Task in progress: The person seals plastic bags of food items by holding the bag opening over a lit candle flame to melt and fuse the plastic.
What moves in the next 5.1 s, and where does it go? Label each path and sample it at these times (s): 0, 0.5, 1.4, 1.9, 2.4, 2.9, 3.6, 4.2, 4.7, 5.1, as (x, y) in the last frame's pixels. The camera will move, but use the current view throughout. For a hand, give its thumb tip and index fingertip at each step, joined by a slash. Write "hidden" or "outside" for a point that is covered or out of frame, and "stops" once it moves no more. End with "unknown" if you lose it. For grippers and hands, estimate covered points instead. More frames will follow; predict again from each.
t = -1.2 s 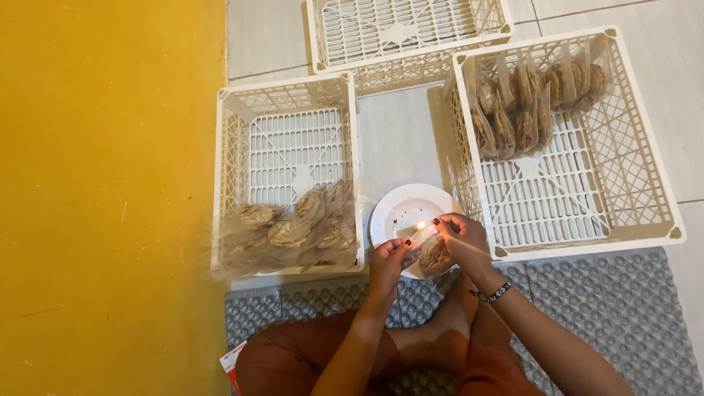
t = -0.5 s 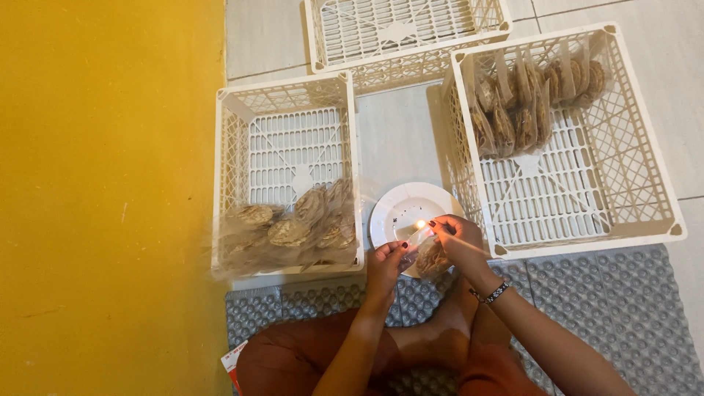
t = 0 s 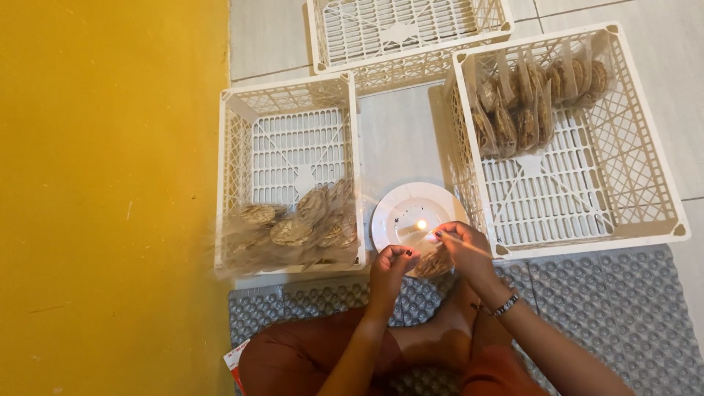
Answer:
clear plastic bag of crackers: (429, 257) (428, 278) (444, 328) (449, 337) (452, 335) (449, 335) (448, 329) (451, 326) (445, 321) (449, 315)
left hand: (409, 252)/(410, 250) (429, 295)/(414, 267) (453, 342)/(432, 315) (455, 348)/(432, 321) (438, 344)/(421, 317) (436, 346)/(420, 323) (441, 336)/(422, 345) (440, 334)/(438, 328) (446, 320)/(424, 326) (431, 313)/(444, 298)
right hand: (433, 235)/(432, 236) (454, 274)/(447, 274) (472, 324)/(466, 325) (478, 336)/(470, 333) (475, 334)/(472, 333) (476, 329)/(470, 330) (469, 325)/(463, 324) (457, 323)/(451, 323) (465, 314)/(456, 309) (464, 302)/(459, 296)

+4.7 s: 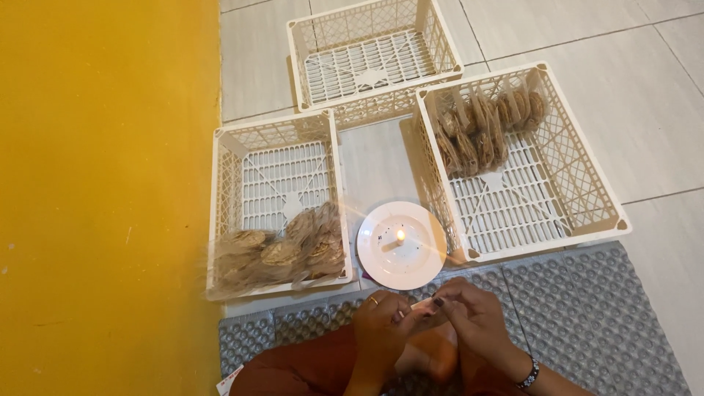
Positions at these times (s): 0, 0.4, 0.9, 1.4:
clear plastic bag of crackers: (426, 314) (429, 309) (420, 295) (417, 271)
left hand: (426, 312)/(407, 320) (413, 309)/(423, 292) (409, 281)/(415, 273) (406, 251)/(409, 251)
right hand: (442, 305)/(434, 301) (442, 295)/(436, 290) (431, 268)/(423, 265) (422, 243)/(425, 234)

